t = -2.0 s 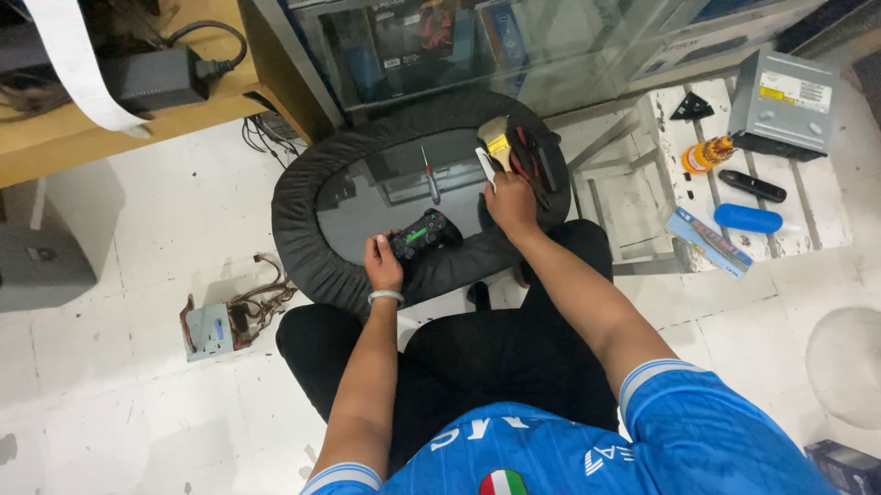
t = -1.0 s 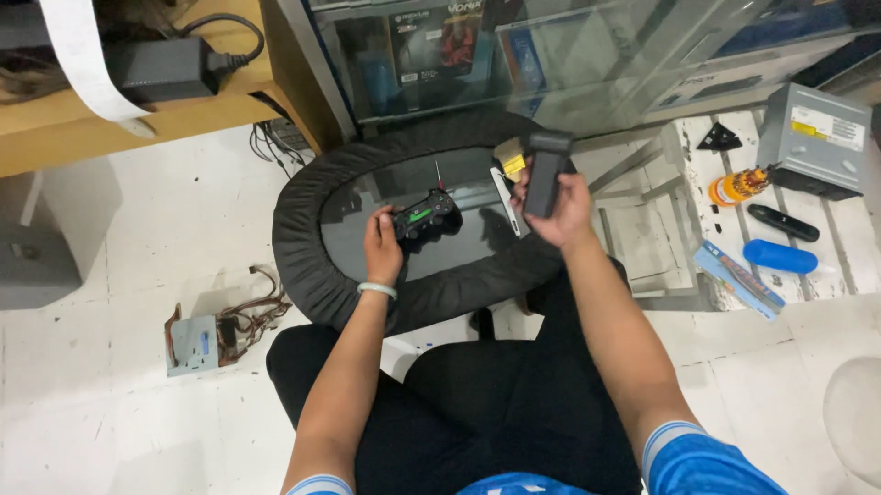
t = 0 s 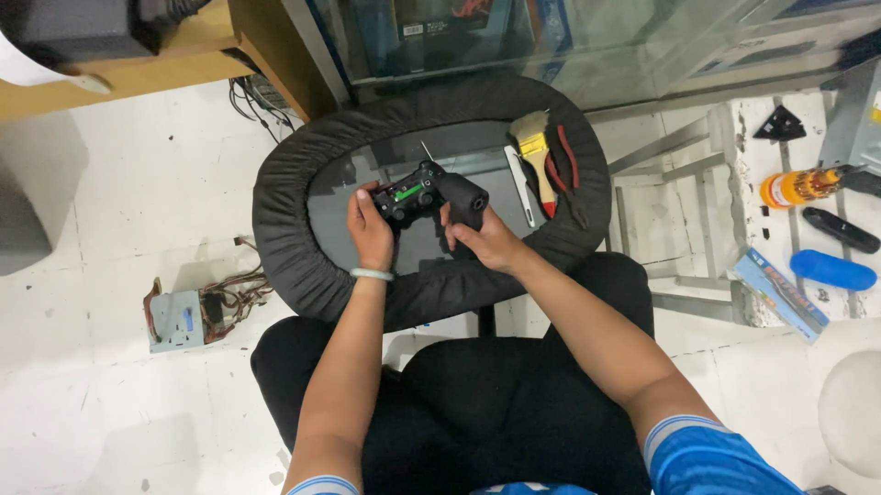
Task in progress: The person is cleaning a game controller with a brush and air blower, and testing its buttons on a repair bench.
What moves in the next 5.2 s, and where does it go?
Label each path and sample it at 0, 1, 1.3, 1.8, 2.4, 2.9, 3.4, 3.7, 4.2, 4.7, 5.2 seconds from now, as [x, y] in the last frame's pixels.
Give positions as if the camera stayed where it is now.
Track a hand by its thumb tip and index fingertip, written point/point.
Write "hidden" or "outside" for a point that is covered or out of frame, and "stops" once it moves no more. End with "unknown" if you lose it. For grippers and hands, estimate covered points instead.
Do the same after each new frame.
black handheld air blower: [464, 203] [464, 204] [458, 204] [424, 255] [492, 192] [486, 191] [429, 240] [425, 241] [443, 224] [446, 225] [435, 238]
left hand: [360, 192]/[375, 185] [360, 194]/[376, 185] [361, 192]/[378, 185] [359, 192]/[378, 185] [348, 185]/[363, 176] [373, 189]/[377, 179] [376, 193]/[377, 179] [391, 194]/[380, 181] [394, 201]/[386, 184] stops
right hand: [449, 227]/[440, 220] [474, 213]/[447, 228] [468, 212]/[447, 208] [437, 278]/[427, 248] [510, 203]/[471, 205] [511, 197]/[461, 193] [439, 261]/[437, 223] [437, 263]/[434, 226] [457, 244]/[444, 218] [459, 242]/[444, 218] [453, 253]/[437, 223]

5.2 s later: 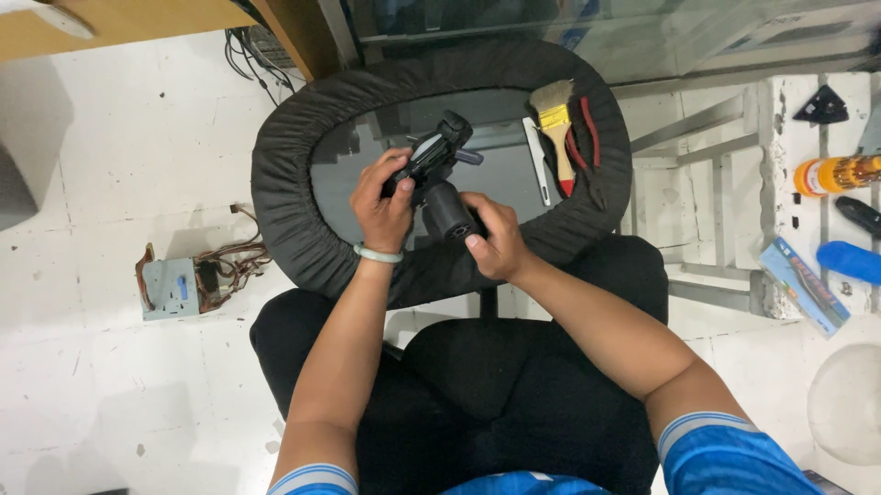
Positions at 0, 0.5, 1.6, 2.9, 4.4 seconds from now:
black handheld air blower: [450, 213] [469, 191] [459, 203] [454, 210] [473, 171]
left hand: [411, 177]/[405, 157] [409, 176]/[405, 157] [407, 176]/[404, 157] [405, 171]/[402, 155] [360, 157]/[388, 149]
right hand: [469, 230]/[453, 197] [484, 214]/[467, 190] [477, 222]/[458, 199] [474, 229]/[453, 204] [469, 191]/[487, 161]

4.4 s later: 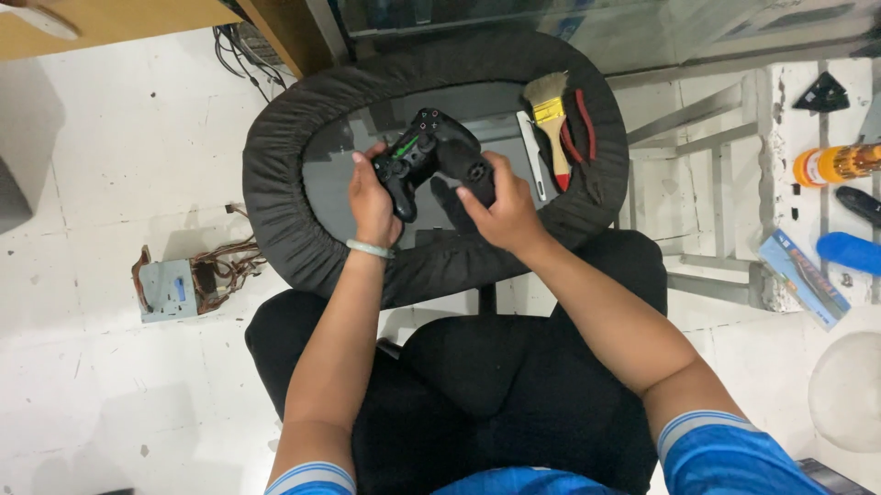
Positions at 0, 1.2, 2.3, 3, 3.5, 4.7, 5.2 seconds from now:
black game controller: [410, 154] [421, 153] [399, 135] [402, 144] [395, 154] [445, 159] [409, 142]
black handheld air blower: [465, 168] [458, 164] [464, 149] [483, 139] [529, 118] [509, 118] [449, 184]
left hand: [351, 155]/[380, 146] [410, 156]/[410, 147] [375, 148]/[417, 153] [383, 160]/[428, 150] [425, 178]/[386, 130] [444, 190]/[428, 154] [409, 165]/[389, 136]
right hand: [462, 187]/[480, 157] [463, 183]/[464, 141] [458, 172]/[469, 134] [474, 160]/[484, 136] [541, 106]/[523, 121] [496, 146]/[514, 112] [446, 207]/[455, 173]

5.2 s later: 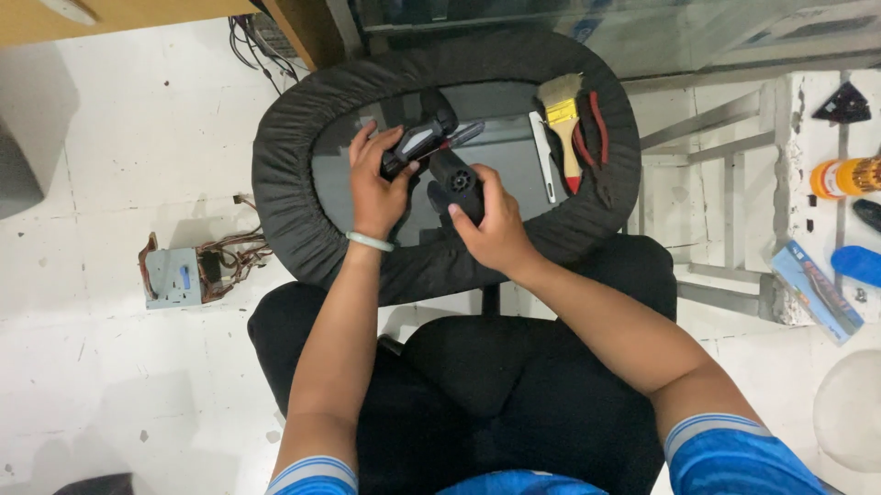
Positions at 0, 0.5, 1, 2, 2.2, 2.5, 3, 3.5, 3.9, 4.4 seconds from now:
black handheld air blower: [458, 183] [460, 180] [458, 181] [453, 181] [447, 182] [456, 185] [452, 194] [483, 151] [450, 178] [457, 175]
left hand: [418, 162]/[400, 132] [421, 161]/[402, 130] [423, 161]/[408, 132] [415, 162]/[418, 137] [419, 165]/[419, 137] [425, 162]/[418, 137] [426, 160]/[406, 131] [413, 162]/[404, 146] [386, 159]/[397, 145] [383, 157]/[399, 146]
right hand: [454, 206]/[465, 172] [453, 204]/[468, 170] [452, 204]/[464, 171] [446, 205]/[458, 169] [441, 205]/[456, 166] [458, 206]/[469, 169] [454, 212]/[455, 183] [483, 170]/[493, 134] [458, 194]/[464, 154] [452, 197]/[463, 160]

